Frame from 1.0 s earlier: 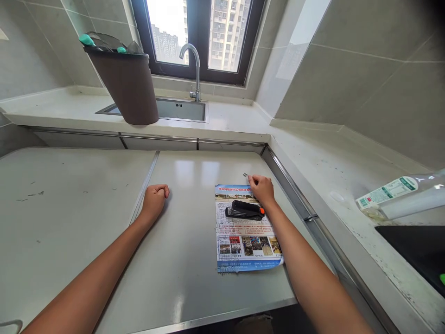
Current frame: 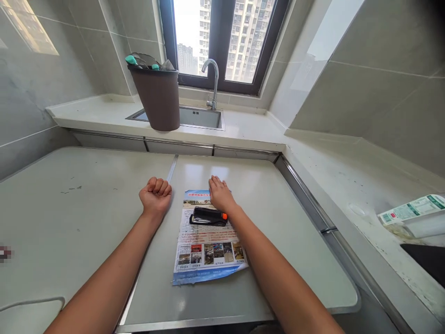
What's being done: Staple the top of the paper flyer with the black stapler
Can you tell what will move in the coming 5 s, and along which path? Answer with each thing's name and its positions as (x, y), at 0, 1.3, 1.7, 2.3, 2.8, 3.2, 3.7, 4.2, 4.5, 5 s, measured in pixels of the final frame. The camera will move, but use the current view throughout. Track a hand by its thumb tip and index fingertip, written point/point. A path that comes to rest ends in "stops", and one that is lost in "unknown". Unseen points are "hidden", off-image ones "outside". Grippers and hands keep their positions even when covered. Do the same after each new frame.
black stapler with orange button: (209, 217) (184, 215) (184, 215) (184, 215) (184, 215) (202, 214) (229, 214) (223, 211) stops
blue and white paper flyer: (209, 235) (183, 235) (183, 235) (183, 235) (183, 235) (201, 231) (232, 231) stops
left hand: (157, 189)/(150, 191) (159, 185)/(151, 190) (161, 183)/(151, 189) (161, 183)/(152, 189) (161, 184)/(152, 190) (165, 188)/(155, 190) (196, 203)/(194, 208) (212, 219)/(213, 209) stops
right hand: (211, 189)/(209, 180) (273, 190)/(272, 194) (273, 190)/(271, 193) (263, 185)/(264, 192) (194, 229)/(195, 211) (208, 222)/(211, 218) (233, 224)/(234, 217) (228, 217)/(228, 209) (240, 205)/(236, 203) (240, 211)/(228, 206)

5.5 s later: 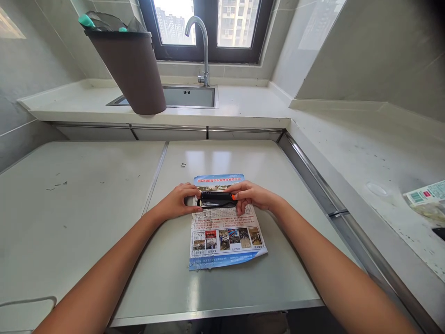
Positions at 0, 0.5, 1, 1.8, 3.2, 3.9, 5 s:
black stapler with orange button: (217, 199) (217, 199) (218, 198) (221, 185) (222, 196) (220, 195) (224, 197)
left hand: (204, 210)/(203, 201) (204, 210)/(202, 201) (203, 203)/(201, 200) (194, 182)/(200, 184) (186, 183)/(196, 189) (197, 206)/(211, 206) (188, 181)/(188, 169)
right hand: (233, 200)/(222, 194) (232, 196)/(221, 193) (219, 205)/(215, 196) (229, 190)/(215, 189) (222, 204)/(225, 199) (210, 218)/(197, 218) (256, 171)/(254, 166)

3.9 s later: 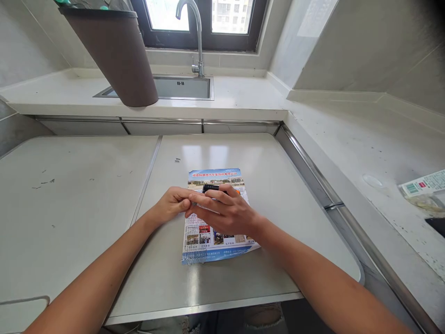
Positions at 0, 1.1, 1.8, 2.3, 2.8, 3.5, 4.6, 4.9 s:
small strip of staples: (177, 160) (177, 160) (177, 160) (177, 160) hidden hidden (188, 170) hidden
left hand: (191, 202)/(205, 202) (182, 177)/(183, 164) (182, 176)/(184, 165) (182, 176)/(183, 166) (183, 178)/(186, 168) (174, 172)/(178, 173) (184, 172)/(187, 173) (193, 184)/(204, 182)
right hand: (205, 213)/(191, 214) (252, 164)/(251, 160) (252, 165)/(251, 158) (252, 165)/(251, 160) (252, 165)/(251, 160) (246, 160)/(243, 158) (217, 199)/(210, 186) (217, 199)/(210, 186)

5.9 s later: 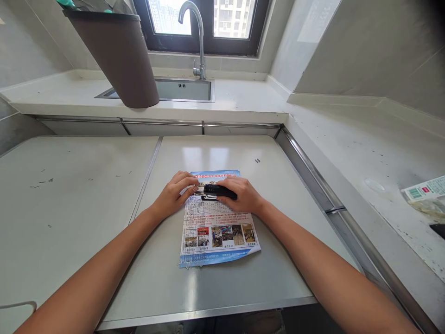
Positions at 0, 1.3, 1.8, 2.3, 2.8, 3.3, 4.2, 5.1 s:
black stapler with orange button: (220, 192) (219, 190) (219, 190) (219, 190) (220, 191) (220, 190) (229, 186) (250, 163)
right hand: (218, 199)/(213, 187) (218, 197)/(215, 187) (218, 197)/(215, 186) (218, 197)/(215, 186) (218, 197)/(215, 187) (217, 197)/(215, 187) (225, 192)/(224, 181) (251, 166)/(250, 160)

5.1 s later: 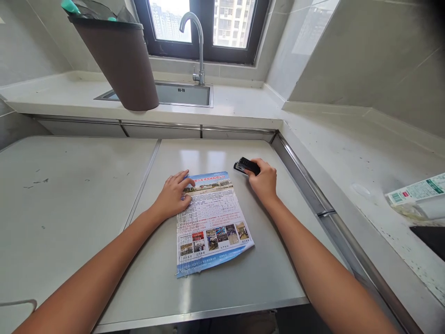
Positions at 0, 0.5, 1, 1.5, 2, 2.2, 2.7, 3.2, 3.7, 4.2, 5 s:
black stapler with orange button: (247, 167) (239, 171) (235, 174) (234, 174) (232, 174) (232, 174) (237, 172) (244, 168) (209, 200) (255, 187) (260, 190)
blue and white paper flyer: (210, 219) (207, 224) (209, 227) (209, 230) (209, 230) (208, 230) (208, 230) (210, 230) (210, 233) (254, 210) (258, 215)
left hand: (187, 195)/(194, 187) (179, 190)/(194, 183) (182, 188)/(196, 184) (183, 188)/(197, 185) (183, 188)/(197, 185) (183, 188)/(196, 185) (183, 190)/(196, 185) (186, 187)/(195, 184) (178, 177)/(183, 178) (170, 169)/(158, 186) (178, 174)/(163, 187)
right hand: (247, 170)/(247, 164) (244, 174)/(237, 164) (237, 177)/(226, 166) (239, 175)/(225, 166) (236, 176)/(223, 169) (230, 177)/(222, 170) (232, 179)/(219, 175) (250, 171)/(246, 163) (215, 204)/(212, 198) (254, 196)/(248, 190) (265, 162)/(276, 177)

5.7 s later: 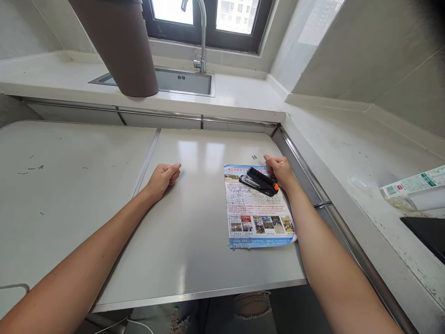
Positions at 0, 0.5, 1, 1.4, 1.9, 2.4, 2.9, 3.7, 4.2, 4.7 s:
black stapler with orange button: (259, 182) (259, 182) (259, 182) (259, 182) (259, 182) (259, 182) (259, 182) (259, 182) (259, 182) (227, 186)
blue and white paper flyer: (257, 205) (257, 205) (257, 205) (257, 205) (257, 205) (257, 205) (257, 205) (257, 205) (257, 205) (226, 212)
left hand: (182, 165)/(165, 177) (182, 165)/(166, 178) (182, 165)/(166, 179) (182, 166)/(167, 179) (182, 165)/(167, 178) (182, 166)/(167, 179) (182, 166)/(167, 179) (182, 166)/(167, 179) (182, 166)/(167, 179) (173, 159)/(158, 174)
right hand: (264, 155)/(274, 170) (264, 155)/(275, 170) (263, 155)/(275, 169) (263, 155)/(274, 170) (263, 156)/(274, 170) (260, 157)/(274, 169) (258, 158)/(273, 168) (251, 165)/(250, 159) (250, 166)/(246, 160) (223, 170)/(214, 165)

